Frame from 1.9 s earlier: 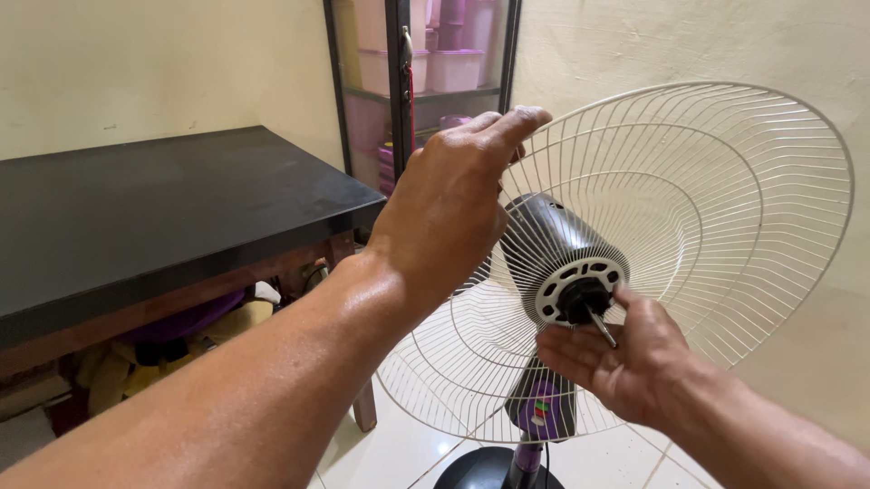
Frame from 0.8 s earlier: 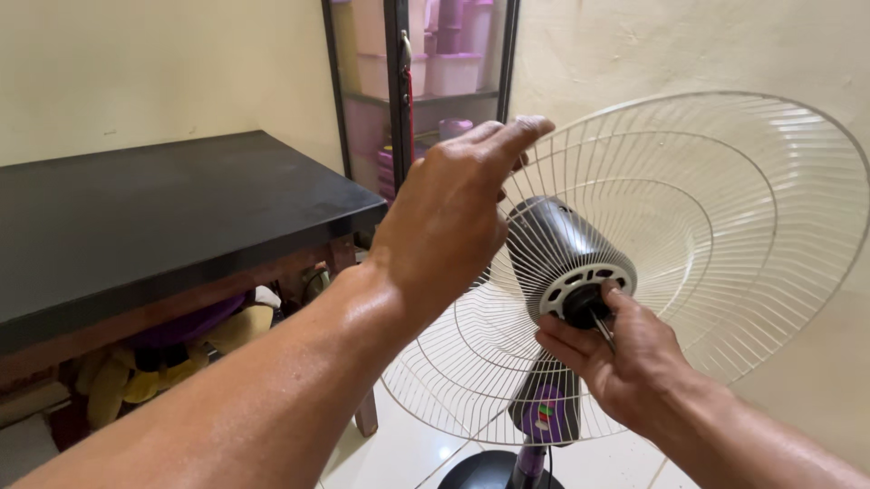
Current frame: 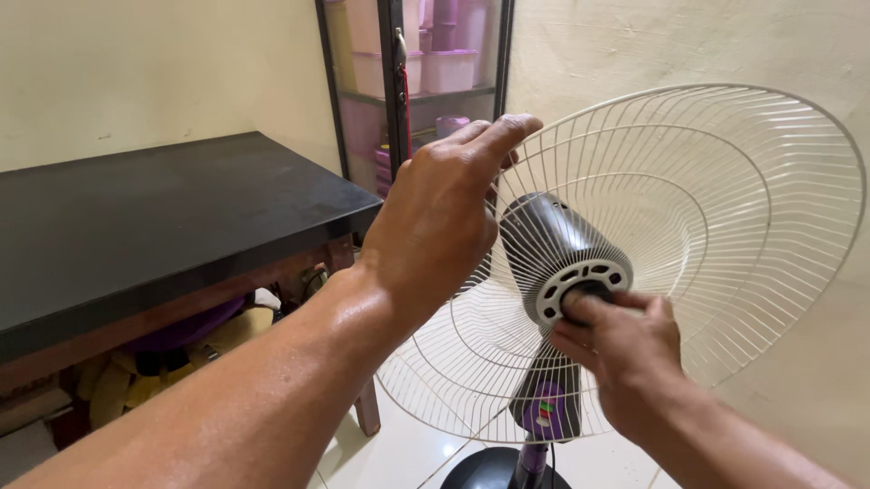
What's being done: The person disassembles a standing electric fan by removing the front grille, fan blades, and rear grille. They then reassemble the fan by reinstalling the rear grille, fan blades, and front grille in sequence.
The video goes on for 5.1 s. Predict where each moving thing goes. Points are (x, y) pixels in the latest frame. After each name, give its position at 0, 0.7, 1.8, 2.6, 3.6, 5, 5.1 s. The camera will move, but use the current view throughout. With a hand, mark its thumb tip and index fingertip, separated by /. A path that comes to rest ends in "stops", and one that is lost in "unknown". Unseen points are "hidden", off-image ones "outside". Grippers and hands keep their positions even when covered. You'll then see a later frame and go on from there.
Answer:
white wire rear grille: (614, 265) (616, 271) (611, 270) (612, 273) (609, 287) (655, 383) (655, 383)
black grille lock nut: (586, 299) (584, 304) (583, 302) (583, 302) (576, 332) (628, 403) (625, 407)
left hand: (483, 177)/(538, 110) (479, 177)/(535, 117) (476, 184)/(534, 121) (480, 177)/(530, 122) (503, 292)/(488, 253) (586, 321)/(540, 261) (589, 320)/(545, 261)
right hand: (582, 295)/(603, 299) (592, 283)/(600, 304) (588, 298)/(564, 338) (567, 298)/(580, 306) (601, 329)/(581, 337) (623, 402)/(609, 399) (621, 406)/(599, 404)

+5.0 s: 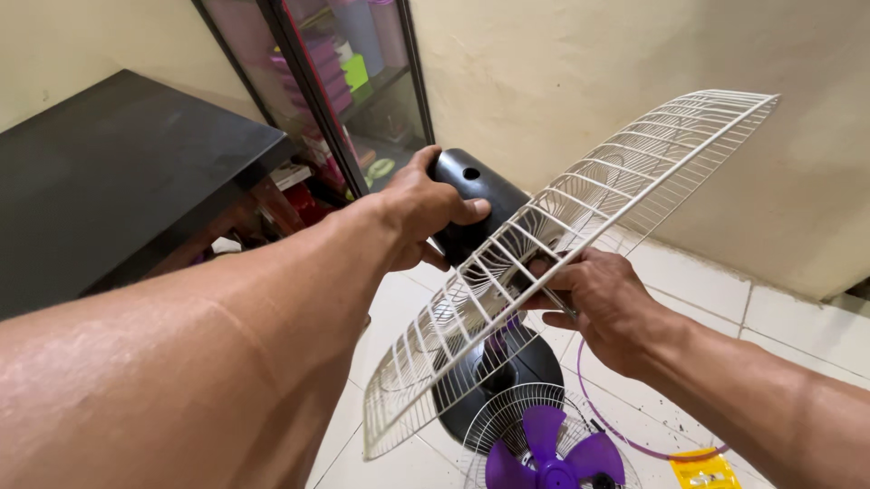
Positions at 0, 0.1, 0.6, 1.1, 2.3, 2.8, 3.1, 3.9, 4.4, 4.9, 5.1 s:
white wire rear grille: (551, 251) (551, 251) (551, 251) (551, 251) (551, 251) (551, 251) (551, 251) (551, 251) (551, 251) (515, 231) (509, 231)
black grille lock nut: (540, 273) (538, 277) (522, 290) (524, 282) hidden hidden hidden hidden (493, 256) stops
purple fan blade: (555, 473) (555, 473) (555, 473) (555, 473) (555, 473) (540, 485) (532, 474) (578, 366) (618, 330) (576, 317) (570, 326)
left hand: (486, 207)/(442, 149) (488, 205)/(447, 148) (487, 216)/(449, 158) (487, 213)/(450, 155) outside outside outside (591, 470)/(577, 419) (423, 264)/(375, 245) (430, 270)/(424, 178) (409, 278)/(426, 182)
right hand: (534, 274)/(524, 273) (533, 278)/(516, 279) (540, 286)/(526, 280) (547, 282)/(532, 276) outside outside outside (592, 356)/(576, 361) (671, 314)/(637, 323) (595, 310)/(581, 302) (579, 322)/(570, 314)

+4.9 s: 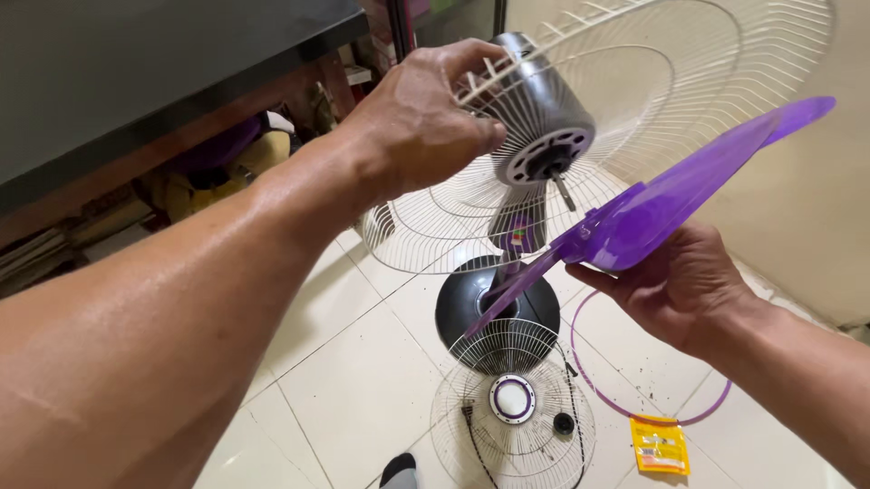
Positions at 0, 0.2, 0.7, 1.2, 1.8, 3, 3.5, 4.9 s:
purple fan blade: (605, 231) (594, 239) (598, 223) (593, 219) (592, 214) (597, 246) (585, 225) (567, 183)
left hand: (499, 129)/(515, 48) (480, 130)/(516, 52) (482, 142)/(520, 72) (473, 152)/(519, 74) (505, 146)/(520, 82) (480, 147)/(508, 59) (429, 168)/(471, 101) (521, 188)/(549, 77)
right hand: (627, 216)/(616, 209) (608, 227)/(602, 220) (585, 244)/(621, 209) (554, 247)/(588, 215) (545, 238)/(625, 202) (611, 253)/(599, 247) (601, 239)/(587, 234) (610, 162)/(557, 186)

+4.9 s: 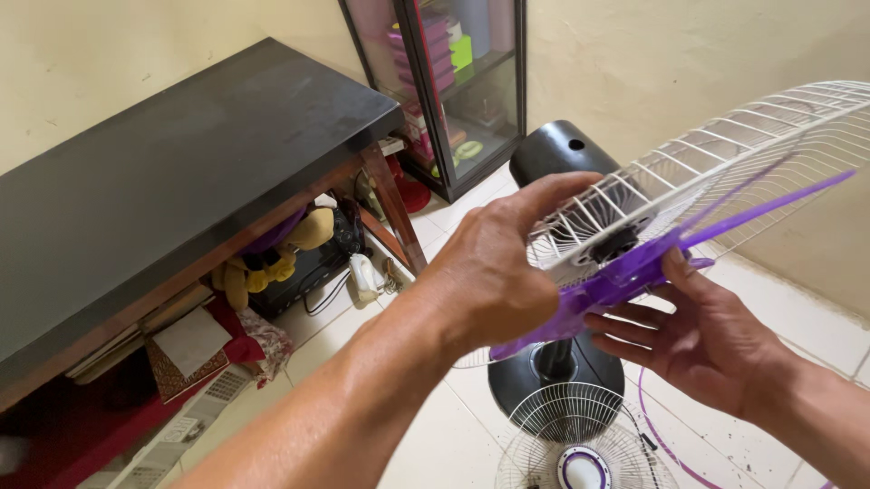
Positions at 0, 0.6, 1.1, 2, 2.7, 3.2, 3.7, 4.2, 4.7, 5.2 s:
white wire rear grille: (646, 204) (639, 147) stops
purple fan blade: (632, 274) (655, 250) (655, 250) (655, 250) (655, 250) (655, 250) (630, 188) (627, 197) (632, 200) (634, 198)
black blade cap: outside outside outside (629, 468) (691, 268) (640, 216) (632, 221) (624, 232) (634, 237) (639, 227)
left hand: (589, 303)/(599, 179) (591, 481)/(582, 403) outside/(587, 471) outside/(602, 453) (643, 224)/(626, 180) (603, 246)/(629, 218) (596, 212)/(597, 200) (589, 218)/(604, 204) (599, 225)/(605, 206) (595, 220)/(610, 217)
right hand: (675, 243)/(615, 265) (756, 422)/(745, 414) outside/(669, 486) (625, 468)/(618, 447) (674, 247)/(646, 247) (637, 248)/(615, 246) (656, 233)/(644, 227) (654, 242)/(643, 238) (661, 250)/(649, 243) (717, 247)/(697, 228)

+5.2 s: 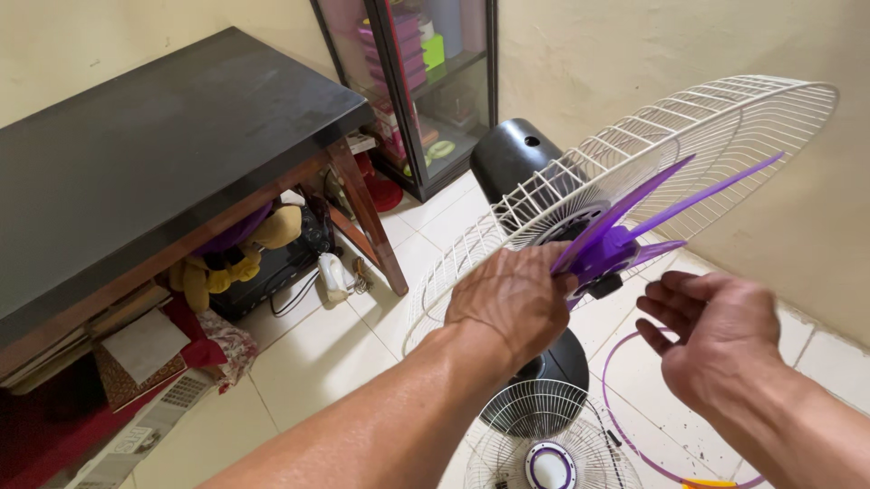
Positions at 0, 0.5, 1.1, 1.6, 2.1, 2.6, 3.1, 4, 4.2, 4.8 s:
purple fan blade: (602, 253) (607, 249) (611, 264) (605, 265) (599, 268) (602, 273) (608, 298) hidden hidden hidden
black blade cap: (605, 285) (605, 285) (614, 292) (607, 295) (602, 297) (608, 302) (618, 250) stops
left hand: (567, 273)/(580, 266) (578, 278)/(578, 249) (587, 291)/(597, 273) (569, 293)/(575, 290) (564, 296)/(572, 284) (573, 306)/(576, 286) (580, 341)/(563, 298) outside outside/(515, 472) (482, 488)/(482, 468)
right hand: (673, 294)/(655, 274) (655, 282)/(641, 276) (624, 284)/(611, 283) (622, 283)/(607, 292) (629, 293)/(609, 299) (625, 292)/(614, 297) (646, 318)/(626, 331) (680, 477)/(673, 470) (635, 468)/(629, 459) (615, 466)/(615, 463)

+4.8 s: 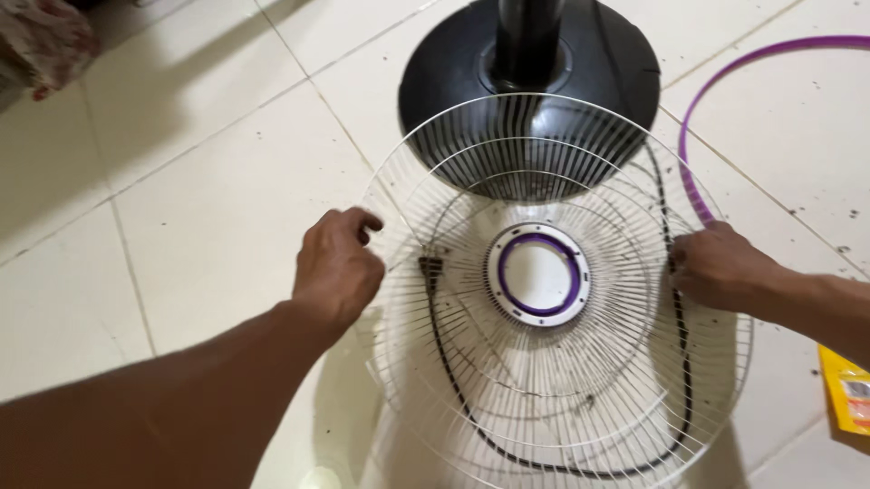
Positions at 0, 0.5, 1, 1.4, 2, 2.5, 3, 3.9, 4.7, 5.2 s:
front grille with purple-ringed hub: (538, 274) (567, 272) (493, 212) (484, 241) (497, 184) stops
purple rim ring: (802, 156) (857, 176) outside (846, 141) outside hidden hidden hidden hidden hidden
left hand: (355, 260)/(372, 226) (375, 115)/(399, 125) (263, 121)/(288, 104) (324, 203)/(303, 222) outside unknown
right hand: (677, 275)/(673, 274) (721, 244)/(714, 223) (830, 229)/(813, 211) (769, 260)/(751, 239) unknown

